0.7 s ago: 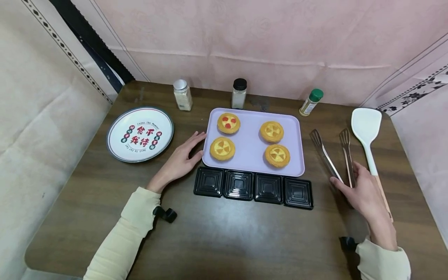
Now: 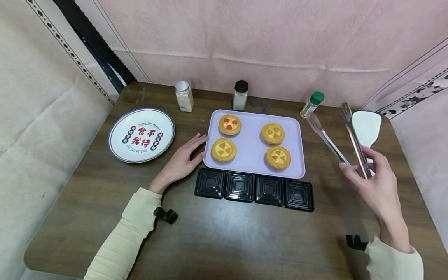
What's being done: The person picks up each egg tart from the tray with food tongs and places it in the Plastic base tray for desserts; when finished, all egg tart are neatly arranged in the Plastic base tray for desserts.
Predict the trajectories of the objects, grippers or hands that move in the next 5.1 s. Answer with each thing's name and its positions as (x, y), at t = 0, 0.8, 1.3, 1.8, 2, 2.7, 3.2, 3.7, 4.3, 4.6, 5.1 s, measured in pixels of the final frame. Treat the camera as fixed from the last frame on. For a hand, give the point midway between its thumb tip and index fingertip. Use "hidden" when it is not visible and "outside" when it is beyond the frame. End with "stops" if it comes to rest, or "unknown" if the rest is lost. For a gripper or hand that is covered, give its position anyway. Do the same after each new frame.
metal food tongs: (344, 143) (255, 136) (252, 138) (252, 139) (252, 138) (252, 146) (247, 187) (246, 188) (246, 189) (255, 176) (298, 147)
egg tart with red topping: (230, 125) (230, 125) (230, 125) (230, 125) (229, 125) (218, 128) (212, 177) (212, 180) stops
right hand: (349, 156) (260, 142) (257, 144) (257, 145) (257, 144) (266, 154) (262, 192) (259, 193) (257, 193) (270, 184) (310, 156)

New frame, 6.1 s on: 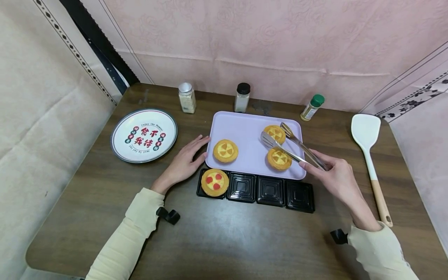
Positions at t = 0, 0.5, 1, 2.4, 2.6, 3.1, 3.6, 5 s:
metal food tongs: (295, 149) (295, 149) (296, 151) (277, 190) (277, 190) (289, 169) (262, 154) (252, 160)
yellow egg tart: (274, 135) (274, 135) (267, 132) (243, 184) stops
right hand: (304, 157) (304, 156) (310, 161) (291, 193) (291, 194) (303, 175) (276, 162) (263, 165)

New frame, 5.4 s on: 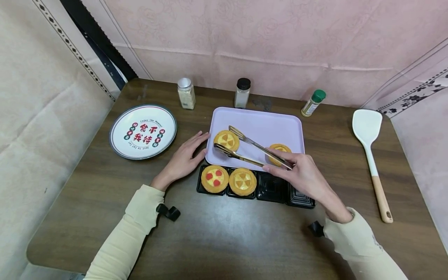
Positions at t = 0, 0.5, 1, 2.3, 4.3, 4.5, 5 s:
metal food tongs: (255, 152) (297, 171) (317, 197) (317, 170) (306, 171) (306, 170) (313, 167)
yellow egg tart: (226, 142) (259, 155) (277, 181) (272, 185) stops
right hand: (266, 160) (312, 178) (331, 203) (332, 181) (319, 179) (318, 179) (325, 177)

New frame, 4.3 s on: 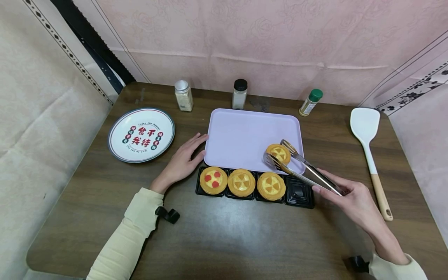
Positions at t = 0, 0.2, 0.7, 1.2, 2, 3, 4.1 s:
metal food tongs: (304, 170) (304, 170) (311, 166) (333, 184) (341, 206) (339, 206) (339, 150)
yellow egg tart: (278, 155) (278, 155) (282, 149) (297, 164) (302, 187) stops
right hand: (317, 178) (316, 179) (323, 176) (346, 192) (356, 215) (352, 215) (350, 166)

